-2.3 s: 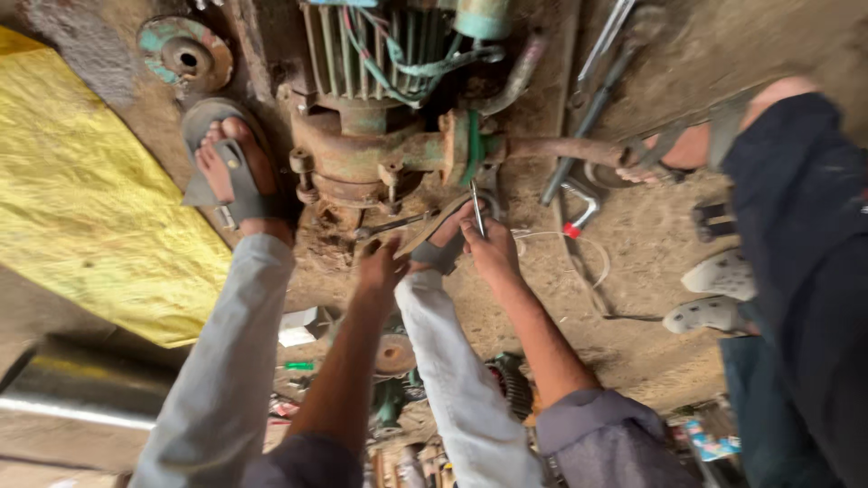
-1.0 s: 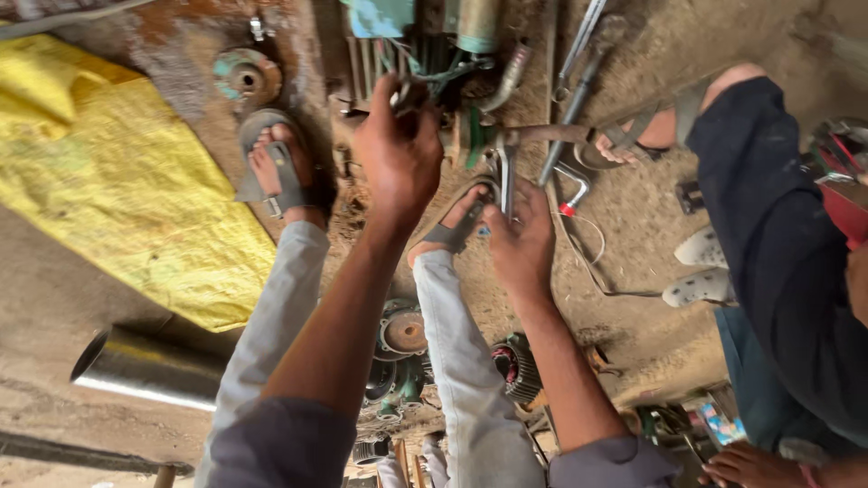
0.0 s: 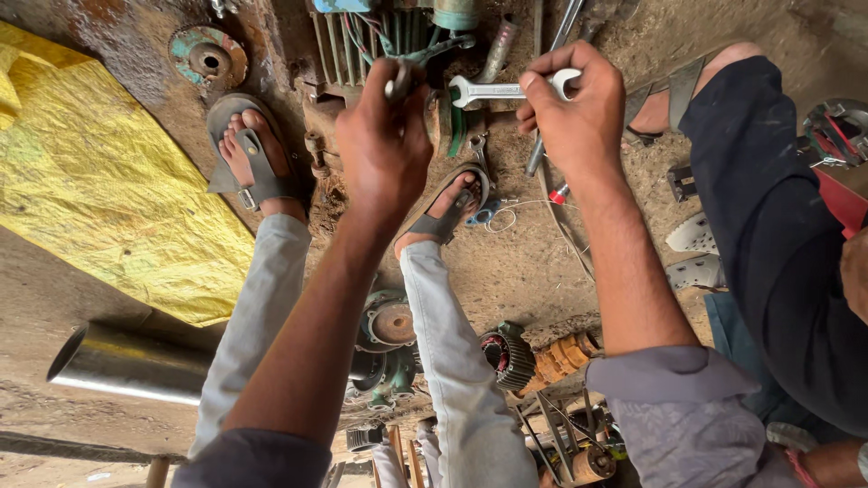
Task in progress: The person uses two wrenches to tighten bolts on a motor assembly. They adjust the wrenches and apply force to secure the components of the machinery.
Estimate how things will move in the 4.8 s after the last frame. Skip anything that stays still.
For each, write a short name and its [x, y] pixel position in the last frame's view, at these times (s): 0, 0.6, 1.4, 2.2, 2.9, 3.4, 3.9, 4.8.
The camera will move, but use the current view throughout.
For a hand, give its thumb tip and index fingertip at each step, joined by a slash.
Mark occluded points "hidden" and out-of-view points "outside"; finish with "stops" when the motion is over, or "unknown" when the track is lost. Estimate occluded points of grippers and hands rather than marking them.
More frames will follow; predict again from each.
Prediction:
shiny silver open-end wrench: [510, 91] [501, 114] [505, 33] [479, 55] [474, 64] [474, 80] [470, 69] [483, 50]
dull gray open-end wrench: [397, 85] [393, 130] [426, 136] [432, 145] [449, 143] [453, 153] stops
left hand: [414, 85]/[407, 74] [417, 114]/[411, 104] [441, 130]/[439, 114] [476, 139]/[431, 112] [441, 126]/[436, 108] [440, 138]/[447, 115] [456, 136]/[442, 106] [458, 124]/[445, 97]
right hand: [526, 77]/[533, 71] [511, 111]/[514, 99] outside outside outside outside outside outside

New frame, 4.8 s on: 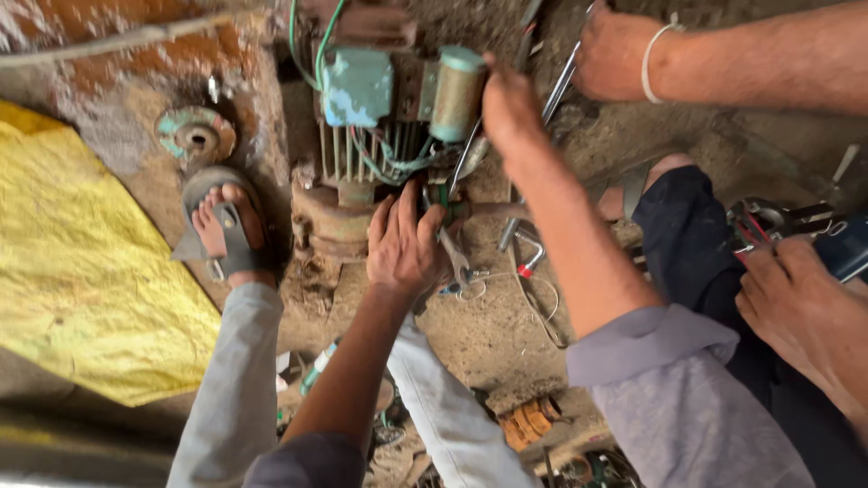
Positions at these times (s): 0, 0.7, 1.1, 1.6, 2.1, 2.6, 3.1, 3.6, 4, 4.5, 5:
shiny silver open-end wrench: [468, 149] [480, 153] [475, 157] [463, 148] [490, 175] [485, 153] [472, 143] [472, 148] [474, 146] [469, 152] [467, 166]
left hand: [450, 220]/[438, 199] [456, 219]/[434, 193] [455, 216]/[433, 197] [437, 220]/[428, 193] [444, 217]/[426, 193] [462, 221]/[427, 192] stops
right hand: [496, 61]/[485, 63] [505, 68]/[503, 93] [507, 80]/[505, 100] [496, 48]/[480, 54] [557, 106]/[537, 154] [547, 57]/[523, 104] [498, 52]/[480, 65] [468, 88]/[480, 81] [447, 98]/[484, 85] [450, 94]/[483, 93] [450, 97]/[483, 105]

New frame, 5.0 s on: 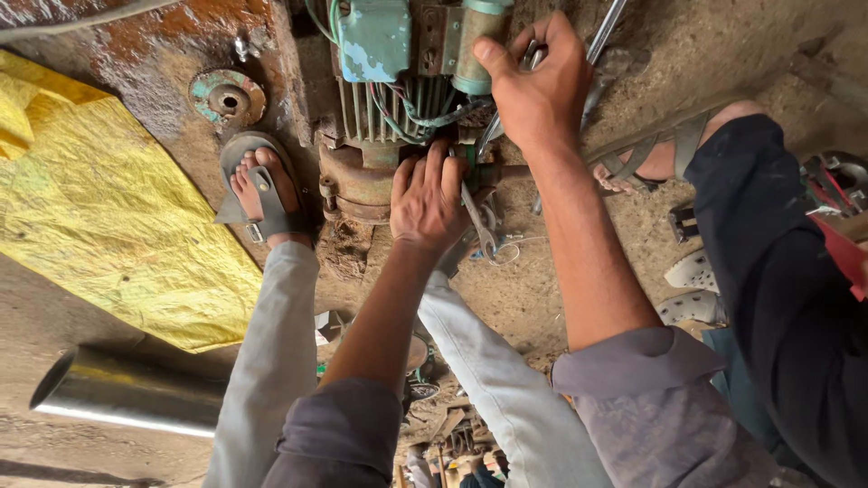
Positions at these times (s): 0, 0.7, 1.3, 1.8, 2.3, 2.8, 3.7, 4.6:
shiny silver open-end wrench: [495, 123] [526, 103] [489, 111] [501, 102] [485, 129] [492, 97] [490, 110] [495, 113]
left hand: [490, 178]/[459, 152] [489, 186]/[449, 155] [492, 178]/[456, 161] [490, 178]/[457, 163] [488, 178]/[457, 158] [482, 182]/[454, 160] [471, 182]/[453, 151] [464, 181]/[458, 156]
right hand: [481, 47]/[516, 55] [588, 29]/[572, 40] outside/[508, 24] outside/[519, 13] [513, 0]/outside outside/[526, 1] outside/[507, 5] [533, 71]/[507, 97]

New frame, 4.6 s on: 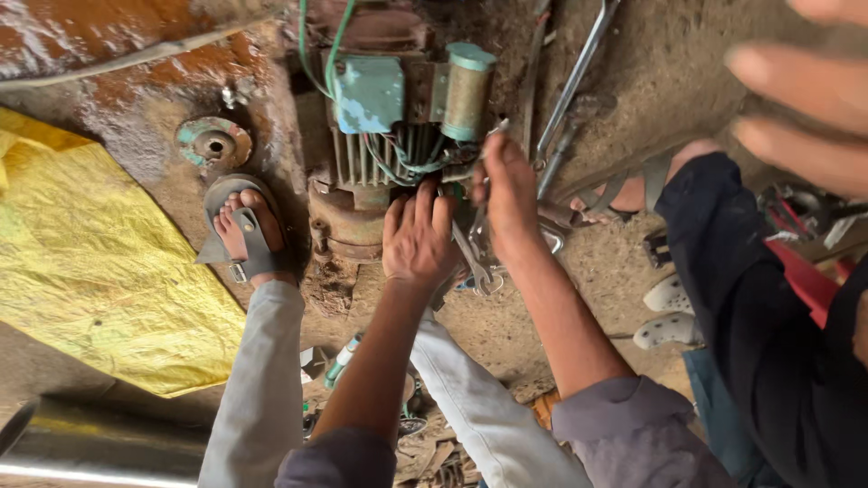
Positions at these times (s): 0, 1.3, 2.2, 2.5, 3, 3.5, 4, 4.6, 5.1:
shiny silver open-end wrench: [476, 163] [493, 103] [506, 127] [475, 135] [519, 137] [477, 152] [485, 153] [496, 154] [491, 126]
left hand: [450, 223]/[443, 200] [464, 219]/[438, 195] [469, 220]/[440, 202] [456, 223]/[437, 192] [472, 225]/[439, 200] [482, 215]/[451, 203] [472, 222]/[444, 208] [478, 223]/[446, 203] [482, 218]/[447, 202]
right hand: [509, 127]/[487, 147] [426, 107]/[503, 66] [453, 125]/[477, 97] [428, 122]/[473, 120] [569, 34]/[535, 75] [496, 66]/[482, 93] [494, 64]/[480, 85] [584, 62]/[541, 99] [461, 91]/[455, 98]

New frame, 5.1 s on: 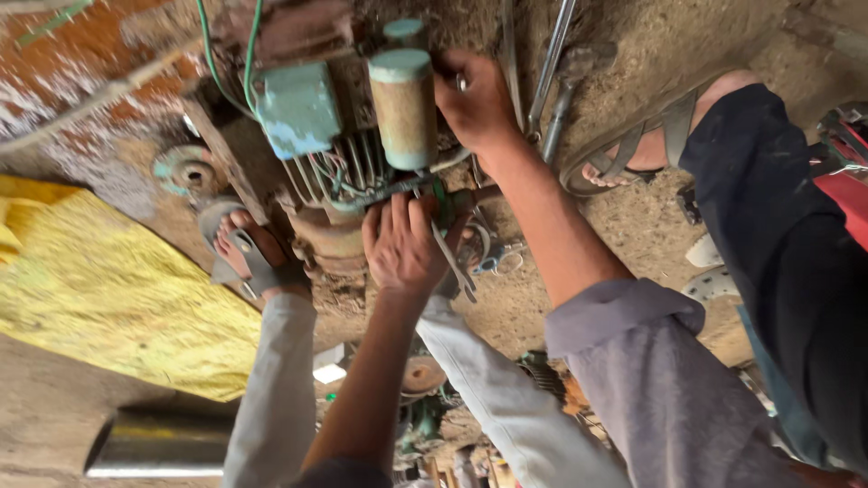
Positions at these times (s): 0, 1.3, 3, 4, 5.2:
shiny silver open-end wrench: [465, 108] [446, 149] hidden hidden hidden
dull gray open-end wrench: [446, 249] [452, 254] [445, 246] [437, 216] [427, 228]
green motor pump assembly: [336, 160] [344, 157] [357, 154] [324, 152] [362, 143]
left hand: [468, 213]/[425, 201] [465, 211]/[427, 197] [465, 224]/[425, 170] [414, 192]/[404, 146] outside/[383, 3]
right hand: [424, 75]/[421, 84] [446, 16]/[435, 62] [471, 77]/[448, 72] [463, 79]/[444, 81] [455, 40]/[437, 37]

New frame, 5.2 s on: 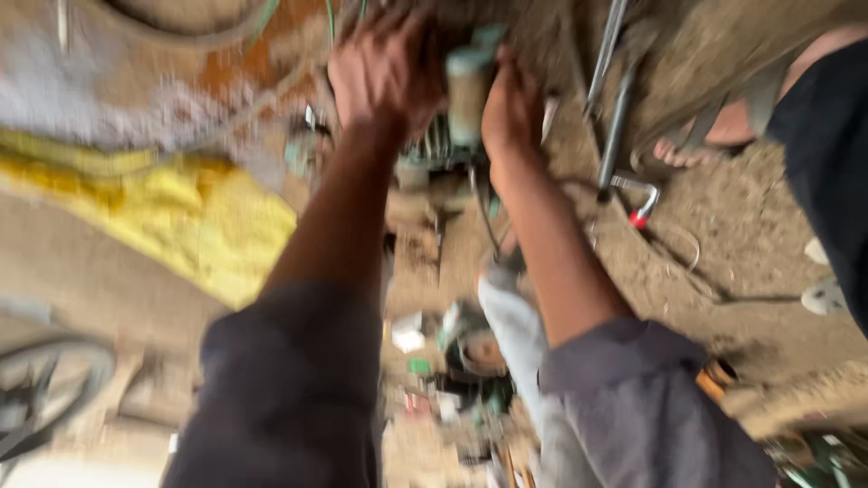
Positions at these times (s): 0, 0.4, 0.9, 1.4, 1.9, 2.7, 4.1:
green motor pump assembly: [427, 136] [436, 132] [435, 125] [430, 133] [427, 123] [426, 108] [441, 139]
left hand: [441, 11]/[449, 17] [435, 22]/[435, 14] [439, 40]/outside [434, 45]/[434, 1] [423, 43]/outside [423, 65]/[419, 5] [457, 38]/[445, 17]
right hand: [516, 43]/[505, 39] [511, 58]/[509, 60] [520, 61]/[512, 67] [516, 58]/[499, 70] [468, 68]/[483, 64] [477, 69]/[493, 83] [627, 75]/[656, 72]

